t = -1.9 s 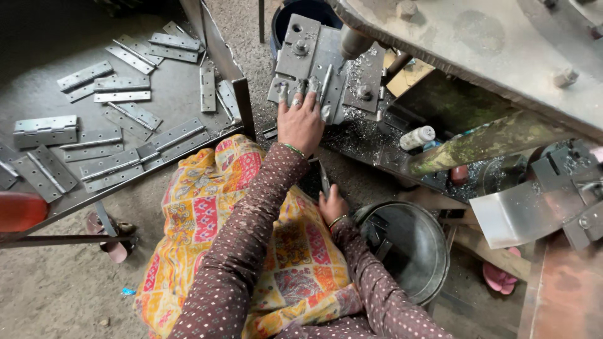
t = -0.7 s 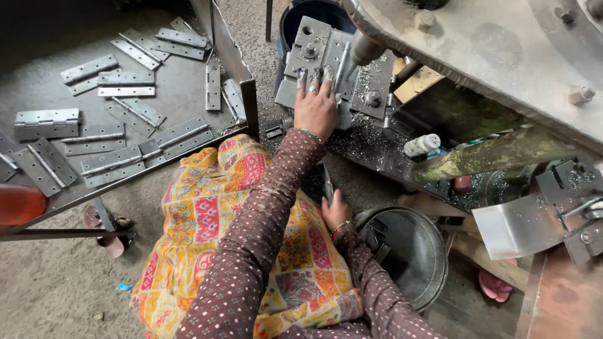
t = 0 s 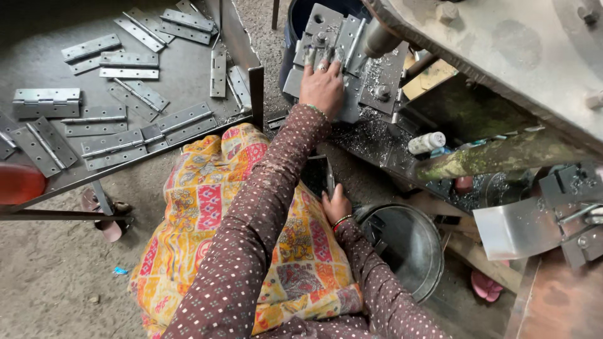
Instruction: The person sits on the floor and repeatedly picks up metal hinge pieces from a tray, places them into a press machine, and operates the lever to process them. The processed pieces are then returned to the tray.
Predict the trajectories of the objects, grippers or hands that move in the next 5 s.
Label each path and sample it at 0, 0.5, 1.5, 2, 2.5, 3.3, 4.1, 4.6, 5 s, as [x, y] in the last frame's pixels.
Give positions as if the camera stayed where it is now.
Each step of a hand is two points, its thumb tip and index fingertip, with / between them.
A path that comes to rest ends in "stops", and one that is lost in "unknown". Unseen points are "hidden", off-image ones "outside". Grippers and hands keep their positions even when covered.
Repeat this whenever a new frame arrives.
metal press lever: [330, 179] [348, 181] [348, 171] [343, 167] [341, 168] [340, 170] [328, 182] [332, 180] [339, 167]
steel hinge: [114, 150] [114, 150] [115, 130] [335, 89] [343, 89] [349, 74] [352, 62] [356, 49] [353, 54]
left hand: [337, 86]/[338, 80] [189, 131]/[180, 112] [105, 140]/[110, 132] [326, 101]/[321, 83] [333, 115]/[330, 100] [337, 102]/[338, 87] [343, 96]/[340, 81] [339, 77]/[341, 75] [339, 86]/[338, 87]
right hand: [320, 193]/[333, 188] [354, 179]/[360, 175] [355, 176]/[358, 175] [338, 183]/[353, 175] [334, 183]/[352, 173] [335, 191]/[351, 190] [323, 194]/[334, 191] [327, 194]/[340, 190] [342, 184]/[351, 182]

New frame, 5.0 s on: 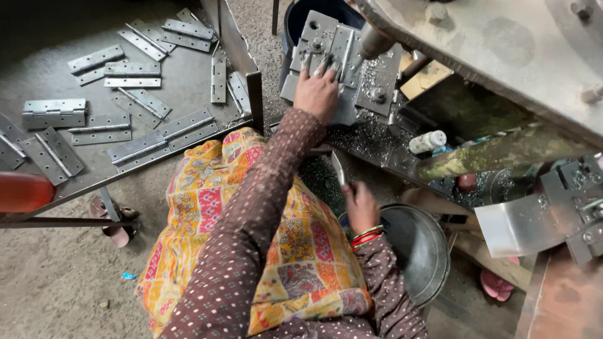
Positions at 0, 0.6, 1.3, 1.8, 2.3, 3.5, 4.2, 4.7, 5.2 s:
metal press lever: [339, 170] [345, 178] [342, 169] [329, 186] [336, 182] [337, 184] [356, 180] [359, 178] [354, 175]
steel hinge: [346, 57] [348, 109] [337, 99] [341, 96] [343, 79] [349, 54] [354, 48] stops
steel hinge: [138, 152] [138, 152] [138, 152] [138, 152] [138, 152] [138, 152] [138, 152] [146, 147] [127, 125]
left hand: [333, 90]/[332, 91] [346, 123]/[346, 116] [337, 126]/[328, 105] [333, 119]/[330, 105] [334, 102]/[333, 89] [336, 89]/[337, 76] [193, 140]/[176, 123] [125, 149]/[131, 135] [105, 141]/[101, 119]
right hand: [342, 188]/[352, 185] [356, 183]/[362, 178] [347, 183]/[355, 178] [323, 197]/[336, 195] [332, 195]/[343, 195] [332, 197]/[342, 196] [362, 177]/[366, 173] [363, 176]/[368, 178] [360, 181]/[365, 181]

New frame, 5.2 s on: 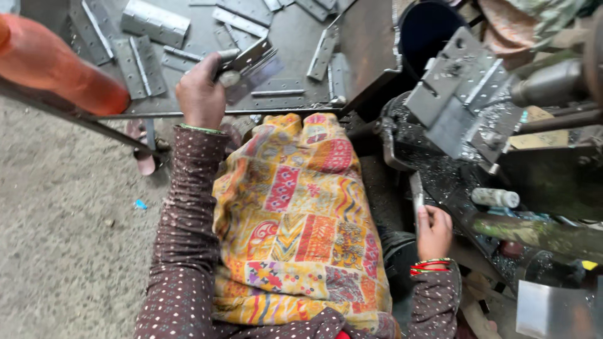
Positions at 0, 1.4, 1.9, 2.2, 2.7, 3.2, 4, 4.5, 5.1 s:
metal press lever: [417, 201] [416, 197] [413, 196] [405, 194] [392, 202] [390, 197] [393, 195] [389, 199] [388, 198]
steel hinge: [251, 69] [439, 125] [457, 134] [462, 122] [458, 126] [466, 108] [467, 107] [474, 100] [475, 83]
left hand: [219, 74]/[229, 52] [414, 124]/[420, 107] [440, 165]/[439, 142] [446, 144]/[444, 126] [435, 142]/[439, 127] [441, 131]/[441, 121] [439, 130]/[442, 118] [442, 123]/[445, 117] [450, 100]/[448, 100]
right hand: [422, 209]/[425, 210] [413, 211]/[421, 210] [398, 210]/[420, 210] [393, 210]/[410, 212] [382, 216]/[397, 217] [379, 209]/[398, 205] [380, 214]/[396, 218] [378, 214]/[396, 211] [377, 209]/[397, 205]

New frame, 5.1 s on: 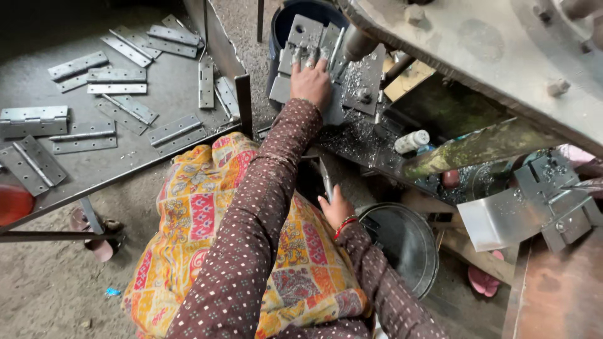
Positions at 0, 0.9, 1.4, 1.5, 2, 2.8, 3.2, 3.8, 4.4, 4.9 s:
metal press lever: [326, 181] [336, 171] [340, 176] [340, 175] [337, 169] [329, 182] [323, 185] [325, 183] [328, 186] [344, 182]
steel hinge: [335, 53] [334, 89] [350, 112] [339, 89] [322, 95] [336, 90] [332, 81] [338, 62] [345, 53] [333, 50]
left hand: [325, 76]/[326, 76] [324, 114]/[326, 109] [330, 118]/[325, 104] [338, 100]/[332, 92] [327, 124]/[309, 95] [326, 111]/[325, 95] [322, 105]/[321, 92] [332, 95]/[329, 80] [333, 86]/[334, 80] [254, 129]/[245, 111]
right hand: [321, 195]/[338, 183] [345, 177]/[353, 171] [348, 179]/[354, 173] [348, 178]/[354, 173] [345, 179]/[352, 175] [324, 195]/[342, 186] [318, 196]/[329, 193] [320, 193]/[332, 190] [321, 196]/[333, 194] [348, 182]/[354, 178]

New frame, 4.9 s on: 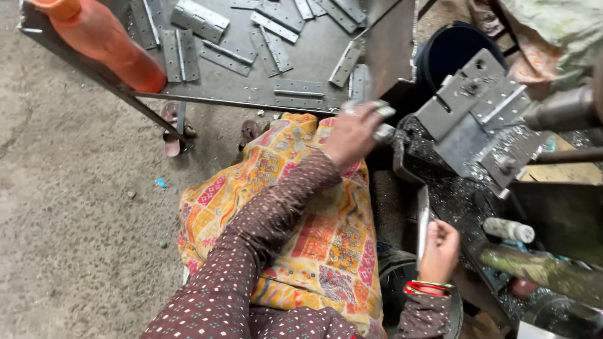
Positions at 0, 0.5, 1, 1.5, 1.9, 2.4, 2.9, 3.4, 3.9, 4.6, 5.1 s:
metal press lever: [423, 222] [428, 217] [431, 223] [430, 224] [432, 225] [433, 223] [432, 221] [428, 220] [421, 202] [424, 208] [421, 209]
steel hinge: [278, 21] [290, 25] [273, 44] [258, 63] [255, 69] [253, 71] [254, 71] [260, 73] [280, 95] [463, 138] [472, 136]
steel hinge: [271, 51] [271, 51] [273, 69] [265, 83] stops
steel hinge: [227, 57] [227, 57] [209, 52] [208, 58] [207, 67] stops
left hand: [384, 130]/[390, 110] [286, 49]/[285, 25] [273, 55]/[264, 33] [248, 87]/[252, 56] [246, 93]/[243, 73] [241, 86]/[244, 76] [249, 78]/[233, 70] [243, 78]/[243, 73] [274, 94]/[273, 85] [447, 170]/[468, 137] [455, 151]/[459, 137]
right hand: [429, 225]/[433, 224] [435, 220]/[437, 219] [441, 223]/[442, 226] [438, 224]/[441, 227] [441, 225]/[442, 228] [440, 224]/[440, 227] [439, 222]/[439, 225] [434, 219]/[438, 220] [421, 217]/[426, 216] [419, 220]/[430, 220] [416, 218]/[430, 218]

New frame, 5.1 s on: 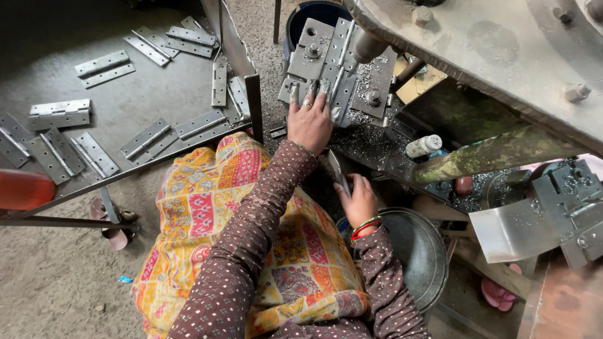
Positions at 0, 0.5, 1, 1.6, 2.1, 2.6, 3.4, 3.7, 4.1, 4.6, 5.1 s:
metal press lever: [338, 173] [330, 183] [328, 184] [326, 183] [332, 182] [337, 176] [341, 175] [342, 181] [339, 172] [336, 172] [330, 181]
steel hinge: [337, 92] [338, 90] [336, 79] [334, 77] [338, 66] [343, 55] [333, 118] [340, 110] [324, 90] [335, 94] [334, 92]
left hand: [328, 112]/[325, 99] [323, 114]/[323, 100] [322, 106]/[323, 93] [322, 105]/[321, 97] [333, 97]/[329, 88] [330, 86]/[330, 82] [327, 146]/[326, 130] [337, 124]/[328, 115] [314, 108]/[313, 86] [329, 113]/[325, 102] [325, 118]/[322, 104]
right hand: [338, 184]/[351, 177] [324, 197]/[338, 191] [322, 197]/[333, 197] [321, 195]/[332, 194] [328, 198]/[341, 197] [332, 198]/[345, 201] [355, 179]/[360, 174] [354, 182]/[359, 178] [348, 183]/[353, 181] [333, 192]/[352, 186] [325, 196]/[338, 190]

